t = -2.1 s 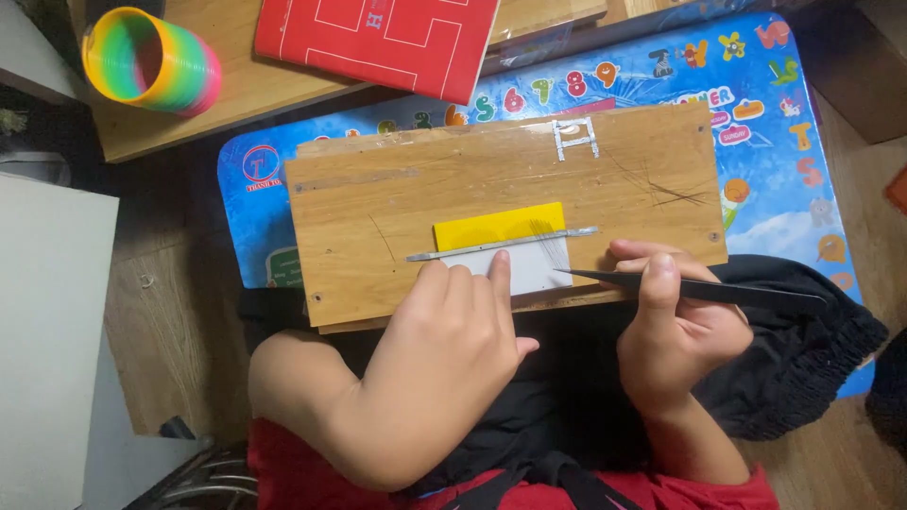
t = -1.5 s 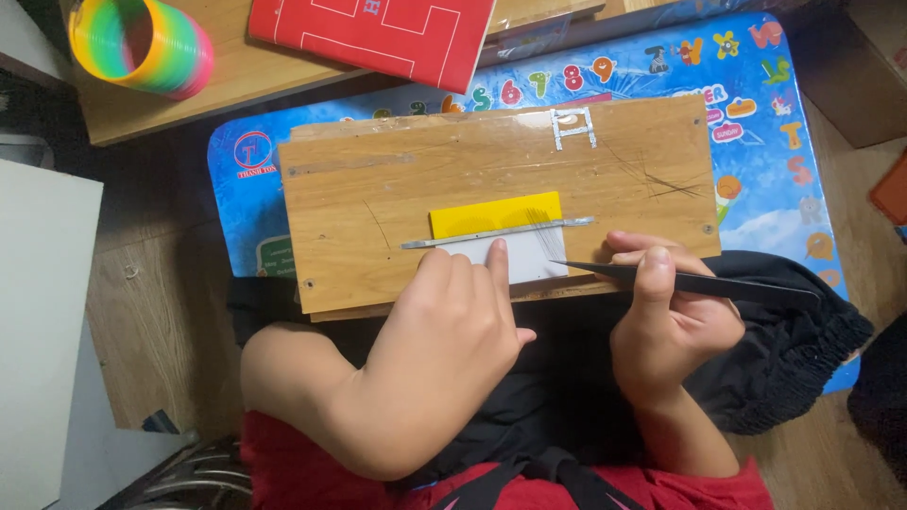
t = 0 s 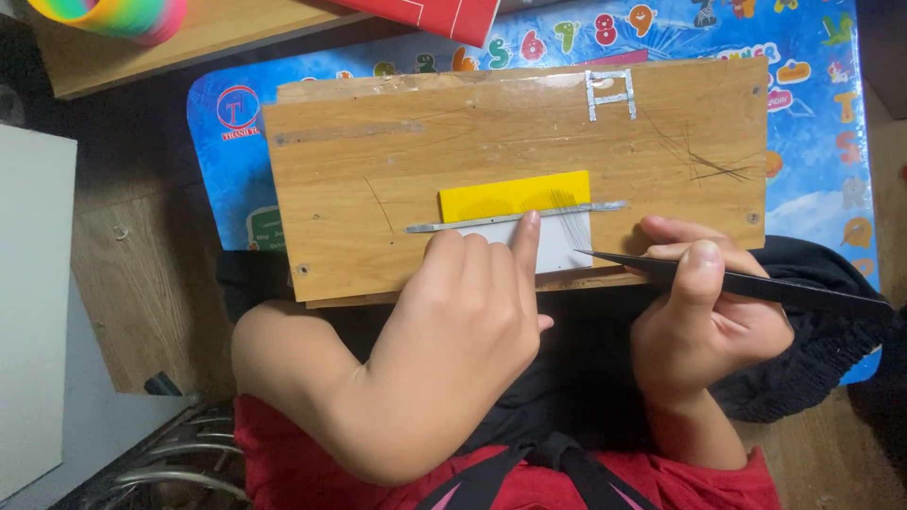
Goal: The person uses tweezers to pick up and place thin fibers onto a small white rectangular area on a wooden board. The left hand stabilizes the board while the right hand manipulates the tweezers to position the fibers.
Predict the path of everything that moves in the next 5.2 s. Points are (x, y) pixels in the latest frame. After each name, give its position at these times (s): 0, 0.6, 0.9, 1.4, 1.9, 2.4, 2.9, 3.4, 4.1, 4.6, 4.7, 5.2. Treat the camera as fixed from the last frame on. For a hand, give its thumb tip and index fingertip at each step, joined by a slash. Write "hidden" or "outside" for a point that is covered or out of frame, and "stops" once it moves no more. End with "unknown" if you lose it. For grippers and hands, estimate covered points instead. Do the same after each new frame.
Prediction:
black tweezers: (734, 283) (732, 285) (732, 283) (732, 279) (732, 278) (739, 281) (776, 305) (882, 264) outside outside outside outside
left hand: (537, 312)/(536, 212) (540, 310)/(537, 210) (543, 306)/(539, 207) (544, 301)/(538, 206) (545, 302)/(538, 205) (523, 245)/(557, 202) (506, 265)/(559, 207) (521, 480)/(565, 407) outside/(612, 428) (543, 457)/(576, 355) (545, 467)/(577, 365) (545, 449)/(581, 353)
right hand: (704, 246)/(657, 257) (700, 250)/(657, 257) (699, 248)/(657, 258) (699, 246)/(660, 254) (698, 241)/(656, 251) (705, 249)/(663, 257) (750, 274)/(690, 278) (859, 232)/(768, 218) outside/(864, 144) outside/(906, 144) outside/(903, 136) outside/(881, 135)

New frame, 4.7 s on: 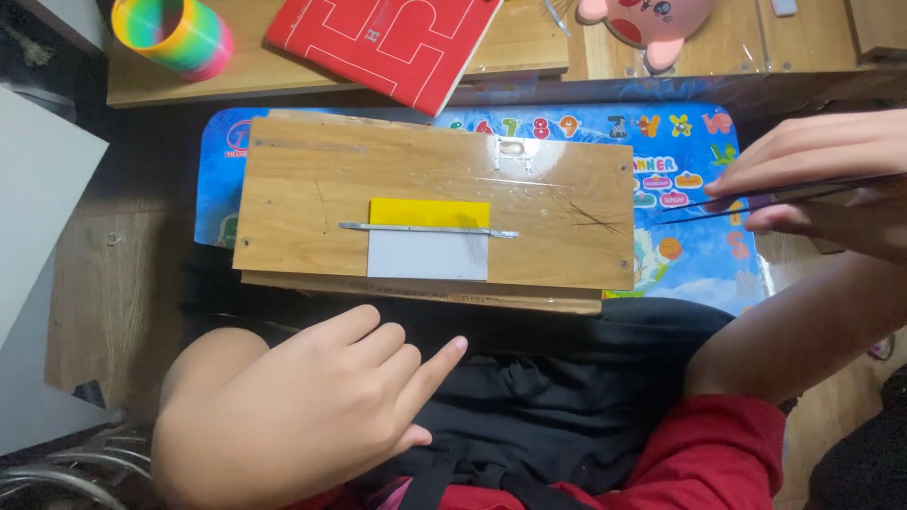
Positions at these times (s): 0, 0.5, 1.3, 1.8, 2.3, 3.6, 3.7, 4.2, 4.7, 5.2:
black tweezers: (791, 194) (775, 179) (767, 176) (761, 176) (767, 183) (757, 180) (756, 180) (761, 181) (767, 182) (793, 181)
left hand: (421, 443)/(459, 339) (426, 431)/(467, 335) (430, 425)/(473, 335) (428, 424)/(470, 336) (426, 426)/(471, 337) (429, 429)/(473, 341) (430, 429)/(472, 340) (431, 432)/(475, 345) (433, 426)/(475, 342) (474, 420)/(516, 370)
right hand: (751, 237)/(710, 193) (721, 214)/(683, 182) (716, 210)/(684, 181) (713, 213)/(681, 184) (721, 216)/(691, 186) (714, 210)/(686, 184) (712, 210)/(683, 186) (721, 214)/(692, 185) (708, 223)/(672, 195) (743, 212)/(710, 196)

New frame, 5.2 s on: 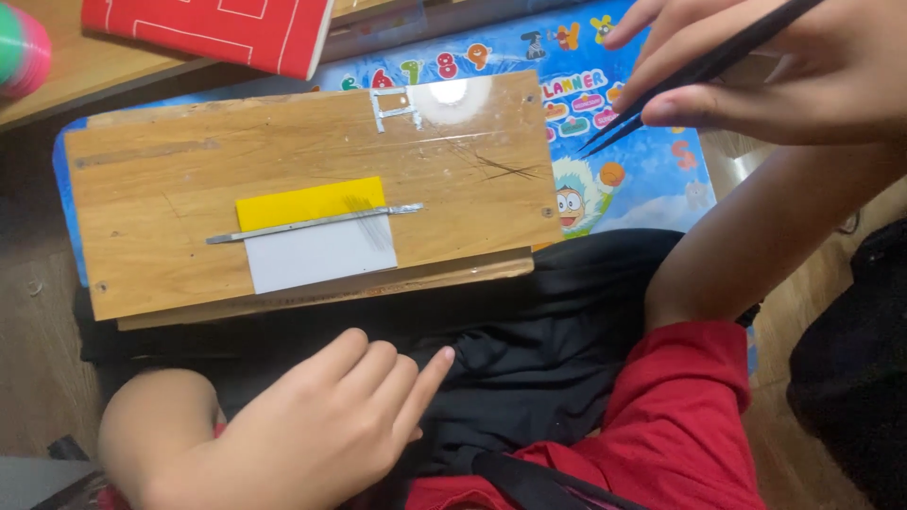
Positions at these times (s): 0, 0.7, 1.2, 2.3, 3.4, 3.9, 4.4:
black tweezers: (709, 68) (520, 356) (551, 361) stops
left hand: (413, 412)/(449, 349) (522, 417)/(496, 411) (522, 426)/(509, 411) (526, 422)/(509, 404) (535, 411)/(507, 404) stops
right hand: (657, 119)/(619, 106) (551, 357)/(568, 350) (666, 303)/(685, 262) (589, 125)/(552, 101) (590, 29)/(566, 46) (620, 36)/(588, 48) (583, 148)/(567, 169)

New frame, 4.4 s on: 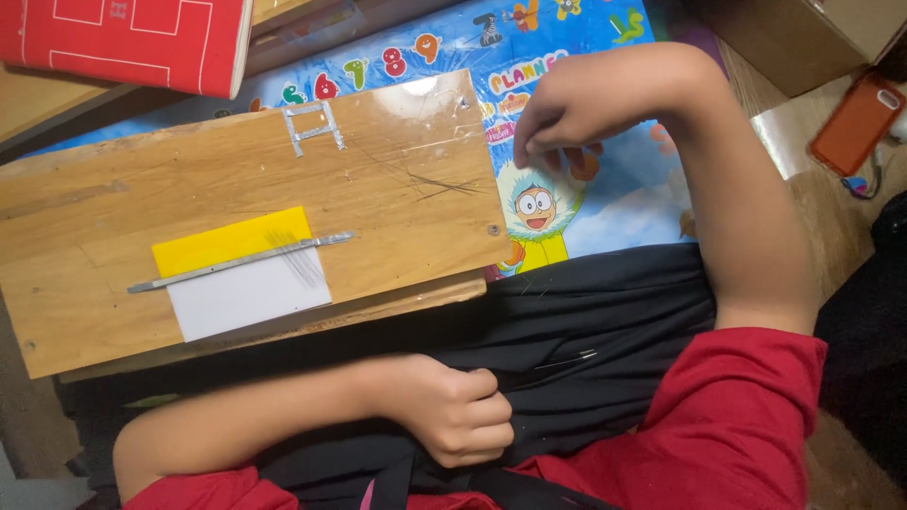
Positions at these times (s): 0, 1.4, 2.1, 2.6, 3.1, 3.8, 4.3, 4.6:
left hand: (500, 441)/(473, 432) outside outside outside/(389, 465) (404, 447)/(400, 413) (492, 412)/(520, 366) (462, 493)/(530, 477) outside
right hand: (540, 151)/(527, 174) (424, 288)/(370, 239) outside (688, 49)/(758, 62) (566, 292)/(583, 232) (579, 354)/(574, 358) (519, 416)/(526, 381) (486, 431)/(499, 426)

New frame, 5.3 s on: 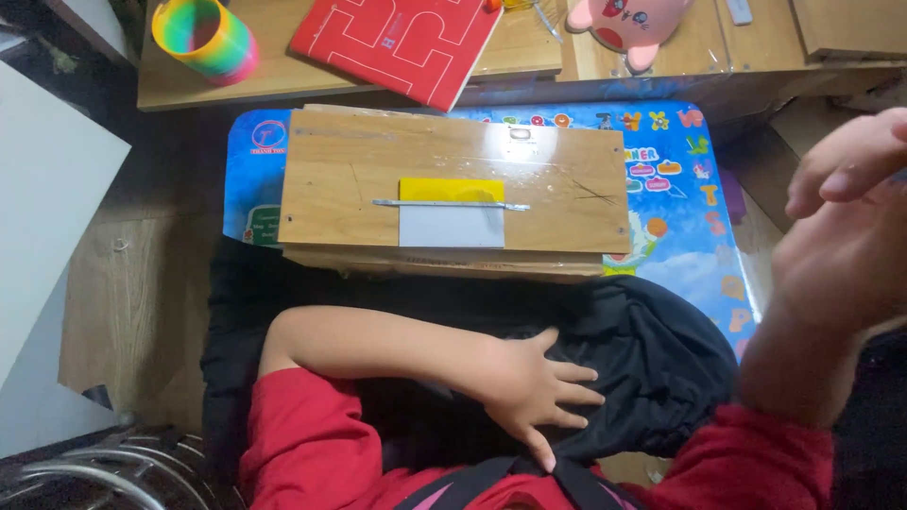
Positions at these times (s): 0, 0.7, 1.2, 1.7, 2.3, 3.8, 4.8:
black tweezers: hidden hidden (805, 58) (840, 232) (762, 207) (787, 342) (713, 160)
left hand: (551, 470)/(589, 426) (591, 408)/(633, 400) (577, 421)/(618, 399) (509, 377)/(551, 327) (465, 344)/(497, 280) (456, 354)/(473, 272) (473, 342)/(490, 269)
right hand: (906, 157)/(879, 140) (872, 61)/(814, 117) (833, 38)/(769, 66) (860, 269)/(834, 239) (677, 218)/(677, 197) (763, 356)/(724, 306) (656, 182)/(650, 165)

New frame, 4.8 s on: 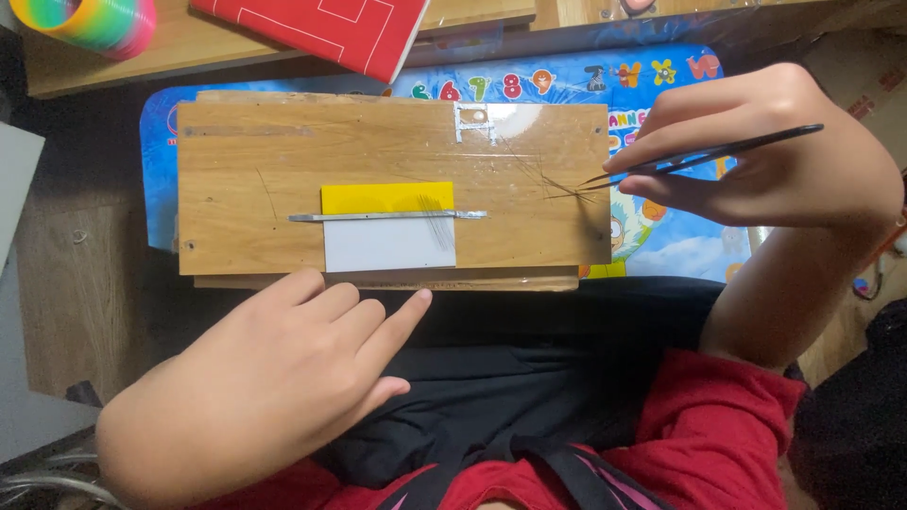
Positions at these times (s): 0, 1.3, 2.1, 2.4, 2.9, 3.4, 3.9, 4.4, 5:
black tweezers: (704, 154) (798, 165) (617, 84) (610, 86) (615, 86) (584, 151) (556, 191) (561, 204) (553, 209)
thin black fiber: hidden hidden (512, 172) (509, 174) (509, 172) (483, 191) (459, 209) (436, 226) (424, 222)
left hand: (400, 393)/(420, 304) (451, 373)/(491, 322) (412, 365)/(470, 326) (413, 367)/(470, 327) (413, 364)/(467, 323) (418, 358)/(447, 291) (409, 352)/(410, 269) (397, 340)/(408, 254) (368, 318)/(428, 273)
right hand: (625, 192)/(618, 169) (668, 194)/(671, 177) (554, 104)/(546, 129) (547, 107)/(543, 137) (550, 104)/(545, 131) (512, 171)/(517, 192) (490, 201)/(479, 221) (509, 202)/(506, 229) (491, 199)/(488, 220)

